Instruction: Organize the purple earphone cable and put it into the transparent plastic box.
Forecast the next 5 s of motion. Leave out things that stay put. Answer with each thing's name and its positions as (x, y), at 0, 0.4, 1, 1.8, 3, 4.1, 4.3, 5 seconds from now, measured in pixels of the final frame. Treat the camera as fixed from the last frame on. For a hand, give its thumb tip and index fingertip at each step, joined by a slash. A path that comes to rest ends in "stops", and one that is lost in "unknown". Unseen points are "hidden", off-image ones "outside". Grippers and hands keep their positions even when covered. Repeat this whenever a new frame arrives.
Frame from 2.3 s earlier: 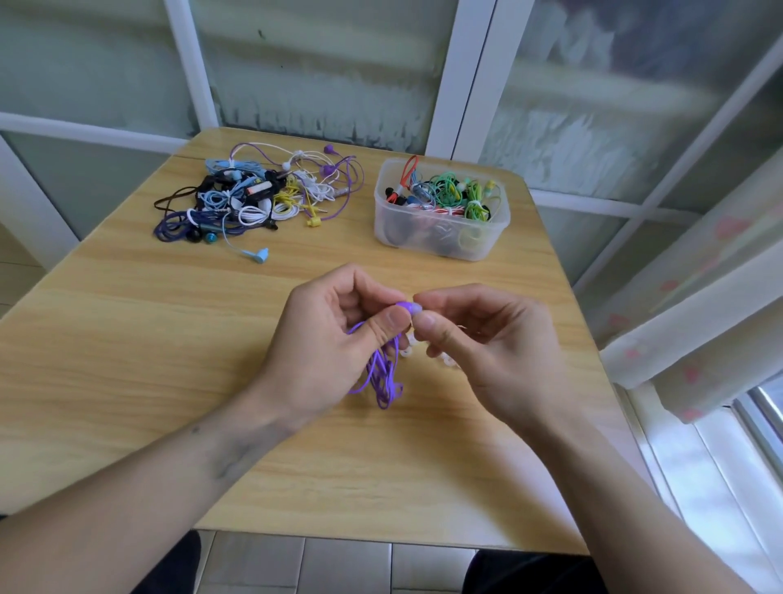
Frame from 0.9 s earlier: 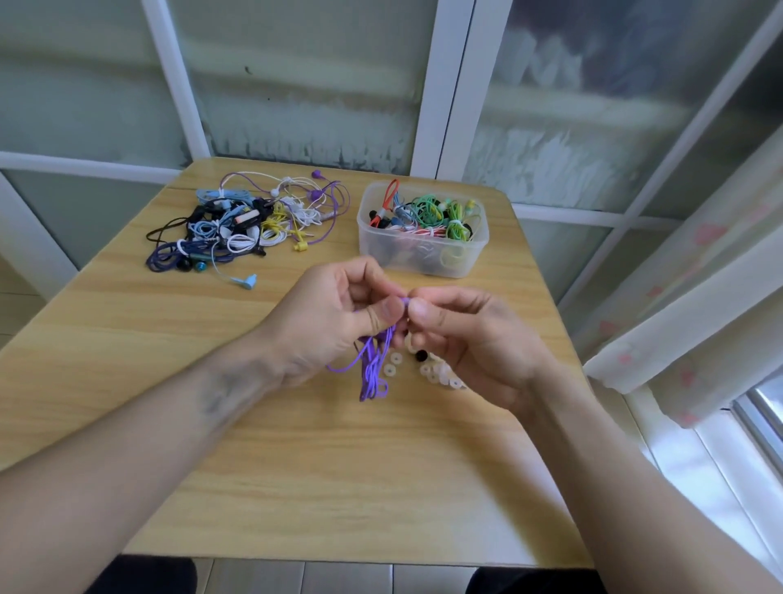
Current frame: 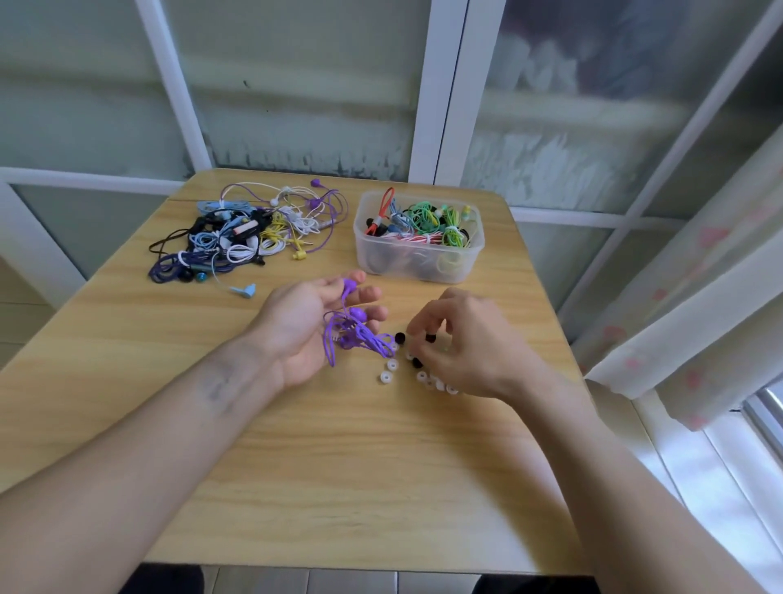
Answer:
purple earphones: (354, 331) (342, 359) (359, 405) (320, 405) (341, 415) (342, 408) (330, 449) (333, 410)
white silicone ear tip: hidden hidden (347, 352) hidden hidden (323, 364) hidden hidden
white silicone ear tip: (385, 377) hidden hidden hidden (385, 354) (378, 363) (385, 384) (372, 351)
left hand: (351, 281)/(372, 276) (349, 324)/(368, 305) (384, 366)/(388, 348) (352, 349)/(364, 343) (375, 366)/(375, 347) (379, 373)/(361, 362) (381, 396)/(368, 382) (378, 365)/(360, 354)
right hand: (414, 339)/(409, 339) (423, 341)/(410, 339) (373, 367)/(370, 354) (387, 377)/(377, 376) (390, 361)/(387, 354) (381, 383)/(373, 362) (386, 396)/(386, 385) (374, 370)/(365, 358)

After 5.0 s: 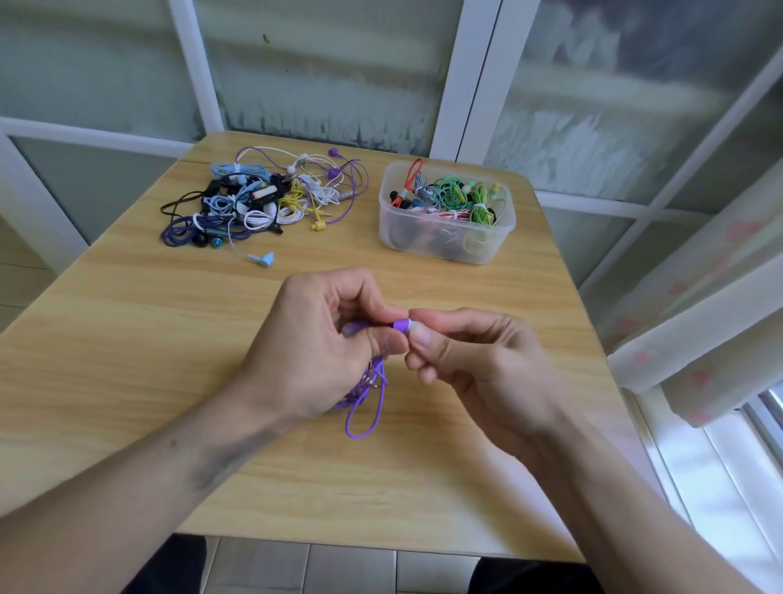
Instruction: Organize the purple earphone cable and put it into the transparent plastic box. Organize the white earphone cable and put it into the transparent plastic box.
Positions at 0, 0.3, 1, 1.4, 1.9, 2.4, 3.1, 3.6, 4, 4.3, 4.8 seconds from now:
purple earphones: (366, 386) (371, 374) (384, 385) (388, 402) (380, 422) (439, 259) (453, 204) (447, 208) (456, 206) (463, 205) (463, 205)
white earphones: (258, 218) (258, 218) (258, 218) (258, 218) (258, 218) (258, 218) (258, 218) (258, 218) (264, 204) (250, 210) (248, 260)
black earphones: (266, 194) (266, 194) (266, 194) (266, 194) (266, 194) (266, 194) (266, 194) (266, 194) (266, 194) (258, 198) (245, 221)
left hand: (413, 341)/(397, 329) (415, 326)/(401, 311) (412, 324)/(404, 313) (419, 339)/(417, 333) (414, 353)/(411, 358) (429, 214)/(435, 210) (292, 205)/(305, 184) (270, 229)/(245, 192) (261, 196)/(250, 202) (237, 163)/(231, 199) (271, 231)/(264, 212)
right hand: (415, 345)/(403, 333) (415, 325)/(409, 312) (420, 325)/(419, 307) (431, 335)/(426, 329) (415, 338)/(406, 321) (464, 250)/(450, 239) (458, 201)/(461, 228) (465, 203)/(465, 218) (432, 153)/(414, 147) (321, 221)/(311, 206) (284, 228)/(288, 232)

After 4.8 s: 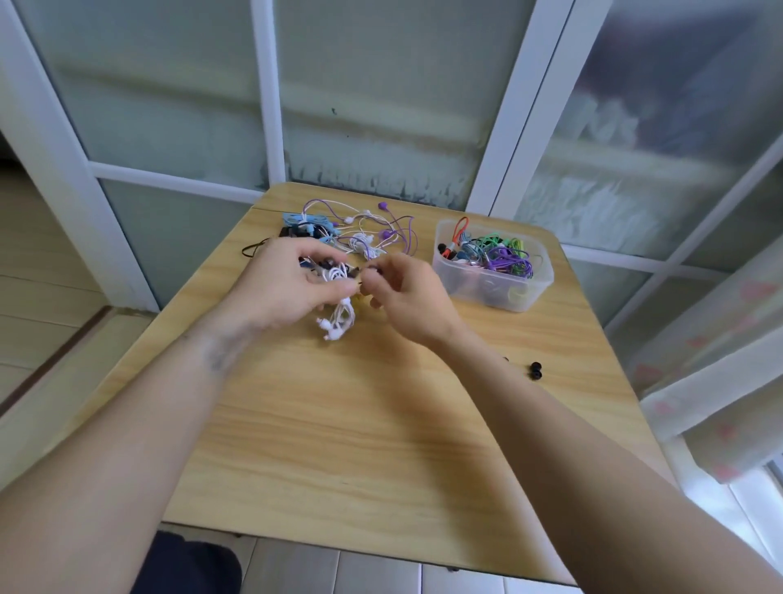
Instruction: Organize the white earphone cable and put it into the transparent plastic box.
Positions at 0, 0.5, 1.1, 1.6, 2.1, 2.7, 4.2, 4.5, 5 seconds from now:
white earphones: (338, 304) (364, 268) (427, 369) (450, 379) (440, 374) (452, 393) (470, 411) (470, 418) (462, 374)
black earphones: (330, 269) (344, 334) stops
white silicone ear tip: (550, 407) (550, 407) (550, 407) (550, 407) (550, 407) hidden (507, 392) (506, 396) (496, 382)
left hand: (355, 279)/(348, 263) (347, 248)/(342, 254) (449, 346)/(456, 351) (476, 365)/(480, 367) (473, 352)/(475, 356) (490, 372)/(484, 377) (504, 389)/(493, 394) (503, 399)/(495, 411) (487, 374)/(462, 378)
right hand: (360, 276)/(363, 280) (382, 275)/(384, 270) (452, 344)/(454, 339) (479, 372)/(487, 368) (557, 370)/(559, 372) (562, 389)/(567, 392) (509, 398)/(511, 389) (507, 405)/(511, 397) (495, 383)/(471, 380)

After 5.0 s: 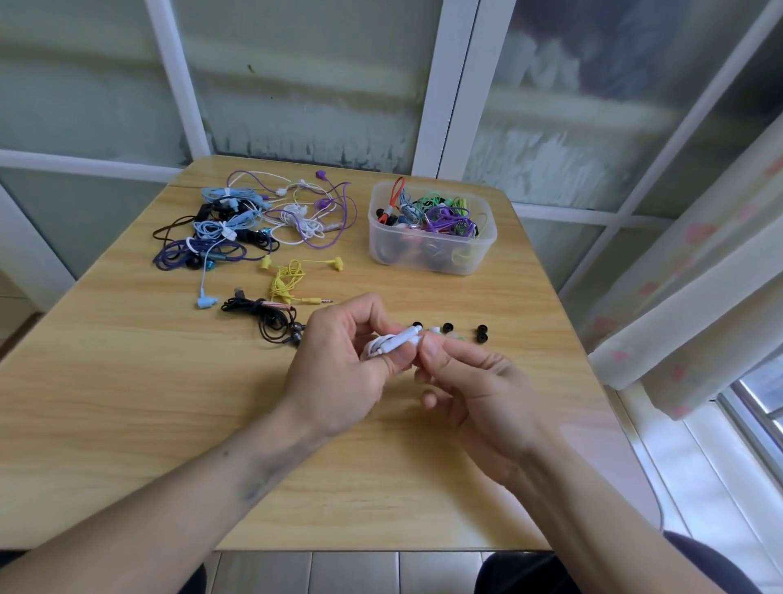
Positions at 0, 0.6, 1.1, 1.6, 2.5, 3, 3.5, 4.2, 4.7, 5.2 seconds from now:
white earphones: (388, 345) (378, 375) (386, 344) (395, 364) (409, 383) (401, 387) (400, 372) (396, 370) (396, 369) (397, 377)
white silicone ear tip: (423, 350) (411, 335) (416, 338) (426, 333) hidden hidden hidden hidden hidden hidden
white silicone ear tip: hidden hidden hidden hidden hidden (484, 344) (443, 351) (442, 348) (436, 348) (435, 349)
left hand: (417, 342)/(390, 349) (409, 340)/(394, 347) (406, 337)/(392, 348) (420, 330)/(421, 335) (429, 348)/(441, 359) (421, 335)/(434, 348) (426, 354)/(431, 334) (418, 337)/(425, 323) (417, 342)/(423, 315) (424, 345)/(425, 335)
right hand: (421, 351)/(398, 350) (417, 338)/(414, 329) (419, 349)/(416, 346) (435, 348)/(429, 332) (481, 379)/(487, 366) (487, 348)/(480, 344) (446, 364)/(440, 347) (436, 363)/(436, 345) (443, 357)/(436, 339) (435, 364)/(439, 348)

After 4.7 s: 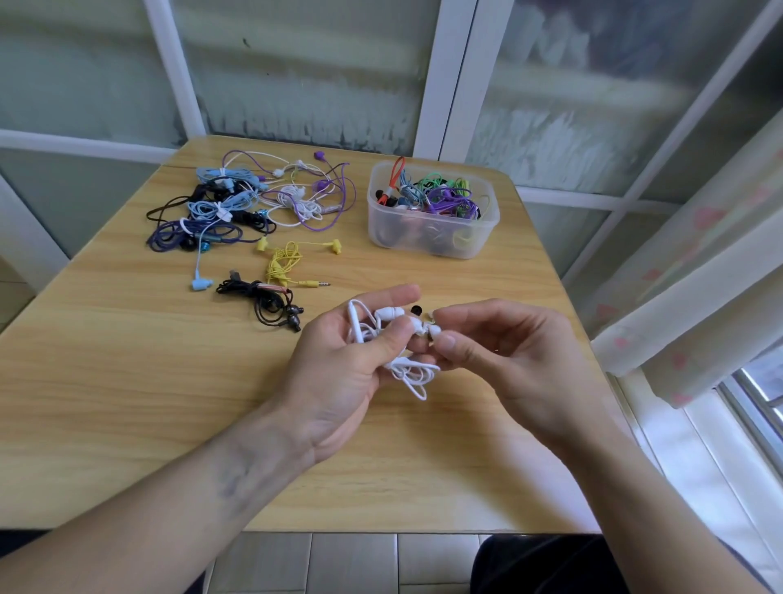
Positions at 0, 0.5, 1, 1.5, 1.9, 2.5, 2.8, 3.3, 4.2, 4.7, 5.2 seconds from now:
white earphones: (394, 352) (395, 360) (393, 364) (387, 366) (389, 372) (386, 364) (386, 366) (388, 370) (383, 361) (371, 351) (370, 333)
white silicone ear tip: (436, 331) (434, 331) (434, 336) (427, 343) (427, 349) (426, 344) (423, 344) (429, 352) (421, 336) (417, 327) (420, 336)
left hand: (416, 324)/(422, 297) (423, 327)/(424, 317) (424, 332)/(424, 323) (417, 334)/(420, 327) (420, 347)/(422, 338) (415, 334)/(419, 329) (414, 339)/(419, 333) (417, 341)/(421, 337) (412, 326)/(416, 321) (413, 324)/(408, 318) (421, 340)/(415, 339)
right hand: (443, 339)/(435, 321) (434, 346)/(438, 330) (438, 354)/(436, 334) (439, 357)/(428, 334) (435, 354)/(431, 342) (428, 343)/(431, 340) (430, 349)/(427, 345) (432, 363)/(430, 350) (424, 336)/(421, 331) (425, 336)/(421, 324) (427, 355)/(398, 344)

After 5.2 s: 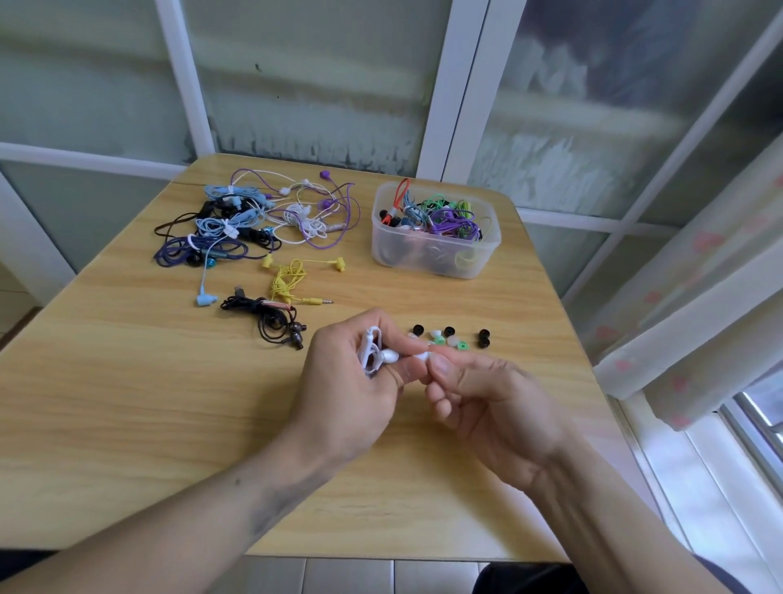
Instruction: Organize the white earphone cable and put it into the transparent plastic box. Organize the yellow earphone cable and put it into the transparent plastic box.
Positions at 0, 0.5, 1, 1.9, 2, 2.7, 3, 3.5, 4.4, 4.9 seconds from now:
white earphones: (374, 353) (401, 272) (437, 216) (415, 213) stops
yellow earphones: (289, 282) (289, 282) (289, 282) (289, 282) (303, 278) (316, 230) (341, 310) (355, 369) (376, 400) (383, 402)
white silicone ear tip: (423, 356) (441, 273) (448, 179) hidden hidden hidden hidden hidden hidden hidden
white silicone ear tip: hidden (473, 382) (473, 382) (473, 382) (473, 382) (473, 382) hidden hidden (474, 377) (452, 366)
left hand: (423, 361)/(419, 360) (434, 271)/(443, 263) (449, 185)/(455, 183) (329, 233)/(335, 225) (313, 268)/(302, 234) (325, 216)/(330, 202) (344, 311)/(357, 284) (407, 359)/(386, 352) (401, 375)/(414, 386) (402, 370)/(413, 379)
right hand: (430, 376)/(401, 364) (461, 286)/(453, 271) (443, 237)/(453, 221) (436, 199)/(426, 198) (427, 195)/(417, 190) (384, 255)/(389, 217) (358, 336)/(378, 262) (398, 365)/(389, 343) (468, 389)/(480, 382) (461, 372)/(457, 371)

